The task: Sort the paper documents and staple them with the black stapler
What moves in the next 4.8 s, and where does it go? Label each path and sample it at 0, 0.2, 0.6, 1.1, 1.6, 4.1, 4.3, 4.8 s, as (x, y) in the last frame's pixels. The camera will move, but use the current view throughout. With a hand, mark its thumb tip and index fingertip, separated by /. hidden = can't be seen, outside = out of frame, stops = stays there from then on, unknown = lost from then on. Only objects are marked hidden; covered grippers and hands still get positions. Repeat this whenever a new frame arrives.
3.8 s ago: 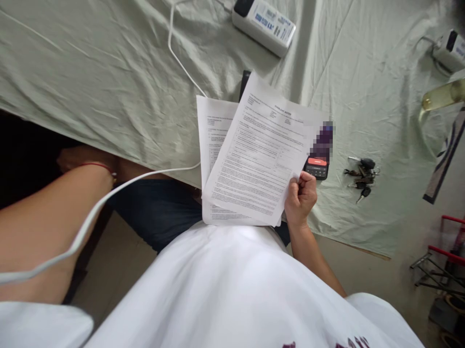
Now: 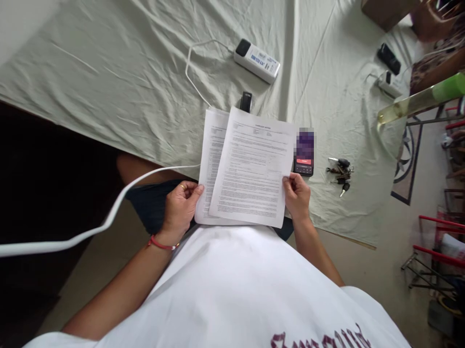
stack of printed paper documents: (246, 168) (244, 169) (243, 171) (246, 169) (249, 171) (256, 176) (255, 176) (259, 170)
left hand: (204, 186)/(198, 189) (198, 184)/(196, 187) (203, 187)/(198, 190) (198, 185)/(198, 189) (209, 184)/(206, 182) (244, 220)/(254, 217) (245, 215)/(252, 211) (227, 188)/(228, 194)
right hand: (284, 178)/(282, 179) (281, 180)/(279, 181) (277, 180)/(275, 181) (281, 179)/(279, 181) (281, 181)/(279, 181) (302, 190)/(293, 184) (292, 191)/(291, 187) (293, 191)/(297, 191)

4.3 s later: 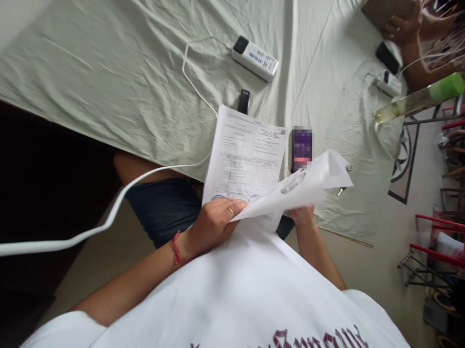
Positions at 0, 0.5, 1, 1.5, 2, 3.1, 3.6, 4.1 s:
left hand: (242, 214)/(250, 209) (225, 186)/(226, 193) (220, 188)/(214, 167) (217, 186)/(222, 176) (216, 183)/(220, 185) unknown
right hand: (290, 190)/(289, 185) (291, 189)/(295, 189) (287, 201)/(290, 207) (283, 203)/(286, 208) (284, 202)/(286, 207) stops

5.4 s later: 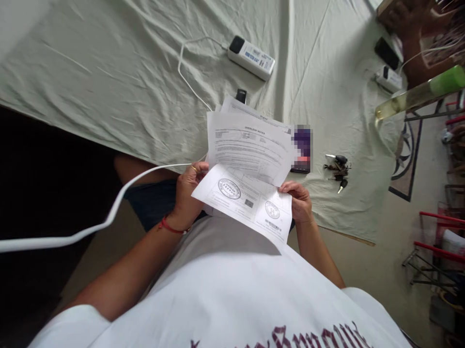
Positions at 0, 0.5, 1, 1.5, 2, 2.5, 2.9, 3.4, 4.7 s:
stack of printed paper documents: (248, 171) (245, 169) (245, 179) (244, 182) (245, 186) (245, 185) (247, 186) (247, 185) (240, 163)
right hand: (284, 196)/(285, 193) (279, 197)/(281, 188) (285, 201)/(277, 192) (283, 209)/(276, 194) (276, 212)/(276, 201) (276, 212)/(276, 200) (277, 210)/(277, 199) (278, 211)/(277, 200) (268, 187)/(265, 188)

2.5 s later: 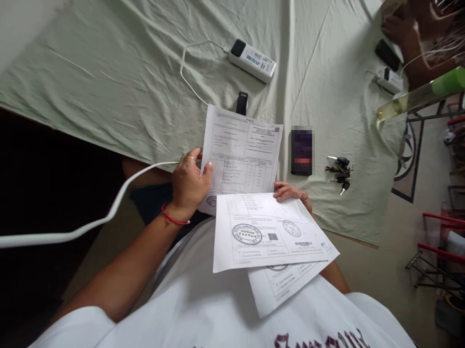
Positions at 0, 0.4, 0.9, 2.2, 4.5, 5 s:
stack of printed paper documents: (247, 188) (249, 188) (249, 188) (242, 166) (242, 157) (242, 157)
left hand: (211, 165)/(203, 151) (213, 165)/(203, 152) (222, 159)/(209, 140) (206, 146)/(199, 133) unknown
right hand: (278, 215)/(278, 203) (280, 213)/(279, 202) (281, 214)/(279, 203) (270, 190)/(268, 190) (273, 184)/(270, 186) (272, 186)/(269, 186)

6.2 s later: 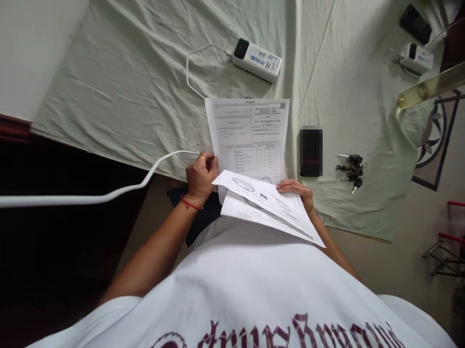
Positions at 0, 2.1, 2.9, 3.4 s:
right hand: (281, 194)/(278, 194) (278, 185)/(275, 186) (278, 190)/(276, 189) (280, 188)/(280, 184)

